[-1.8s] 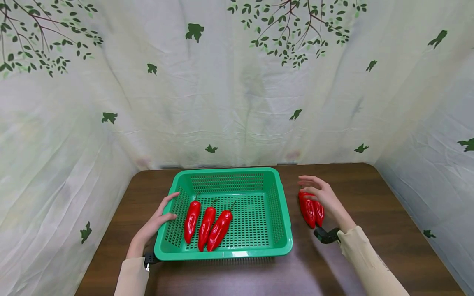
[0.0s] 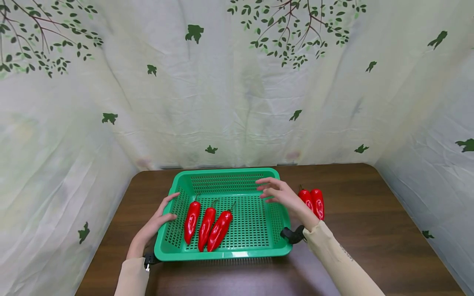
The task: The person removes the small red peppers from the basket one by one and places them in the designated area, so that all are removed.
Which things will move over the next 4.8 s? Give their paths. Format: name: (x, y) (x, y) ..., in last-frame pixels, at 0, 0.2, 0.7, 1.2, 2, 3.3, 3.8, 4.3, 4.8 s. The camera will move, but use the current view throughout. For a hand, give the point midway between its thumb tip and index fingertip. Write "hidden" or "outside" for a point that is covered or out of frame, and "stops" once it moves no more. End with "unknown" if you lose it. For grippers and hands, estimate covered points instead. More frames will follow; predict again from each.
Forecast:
red pepper: (220, 230) (220, 230) (220, 230) (220, 230) (220, 230) (220, 229) (222, 226) (221, 221) (220, 217)
right hand: (253, 186) (248, 188) (237, 193) (227, 198) (221, 207) (219, 212) (219, 208) (219, 204) (217, 200)

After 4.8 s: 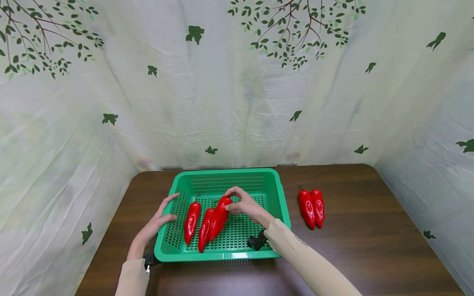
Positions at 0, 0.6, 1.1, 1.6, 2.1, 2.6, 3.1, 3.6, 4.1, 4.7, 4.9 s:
red pepper: (220, 218) (223, 215) (227, 211) (232, 207) (239, 203) (248, 200) (255, 198) (265, 195) (275, 194) (287, 194) (291, 195)
right hand: (218, 201) (219, 196) (221, 191) (226, 185) (232, 182) (240, 181) (247, 181) (256, 178) (267, 177) (280, 178) (283, 178)

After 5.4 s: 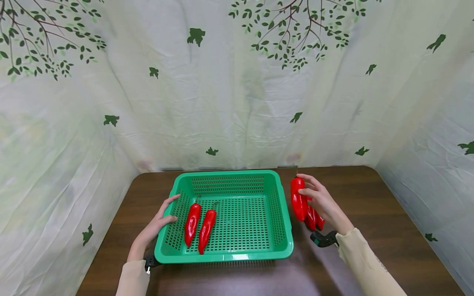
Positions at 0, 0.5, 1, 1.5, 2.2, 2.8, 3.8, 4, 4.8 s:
red pepper: (299, 198) (310, 201) (320, 204) (327, 204) (333, 207) (335, 209) (331, 210) stops
right hand: (292, 182) (303, 185) (312, 187) (319, 187) (325, 191) (327, 193) (323, 195) (323, 194) (328, 189)

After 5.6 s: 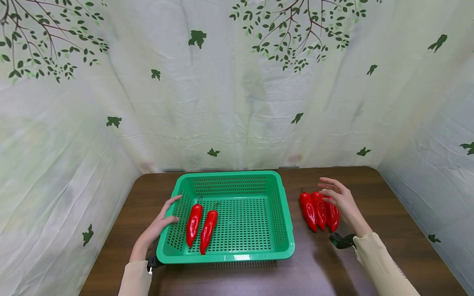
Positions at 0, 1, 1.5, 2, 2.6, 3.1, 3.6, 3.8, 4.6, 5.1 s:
right hand: (314, 183) (284, 182) (272, 185) (260, 186) (247, 191) (238, 193) (231, 195) (228, 196) (217, 200) (214, 203)

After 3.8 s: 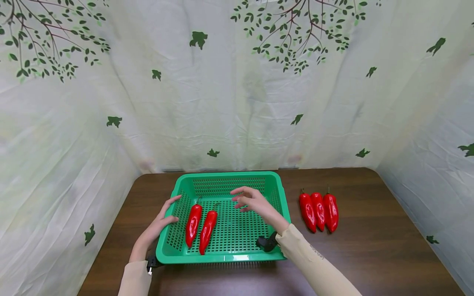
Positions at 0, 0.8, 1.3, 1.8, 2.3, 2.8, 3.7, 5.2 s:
red pepper: (208, 231) (208, 231) (208, 231) (208, 231) (208, 231) (208, 231) (206, 232) (212, 214)
right hand: (227, 196) (217, 200) (214, 203) (209, 207) (208, 213) (206, 219) (204, 220) (206, 200)

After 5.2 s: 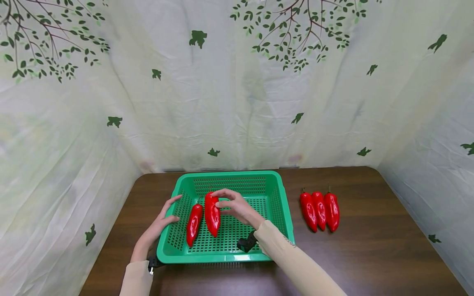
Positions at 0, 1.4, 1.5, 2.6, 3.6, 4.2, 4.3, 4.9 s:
red pepper: (213, 214) (230, 204) (231, 204) (251, 195) (270, 192) (283, 192) (284, 192) (294, 193)
right hand: (207, 199) (222, 190) (223, 190) (244, 181) (263, 178) (276, 178) (277, 178) (288, 179)

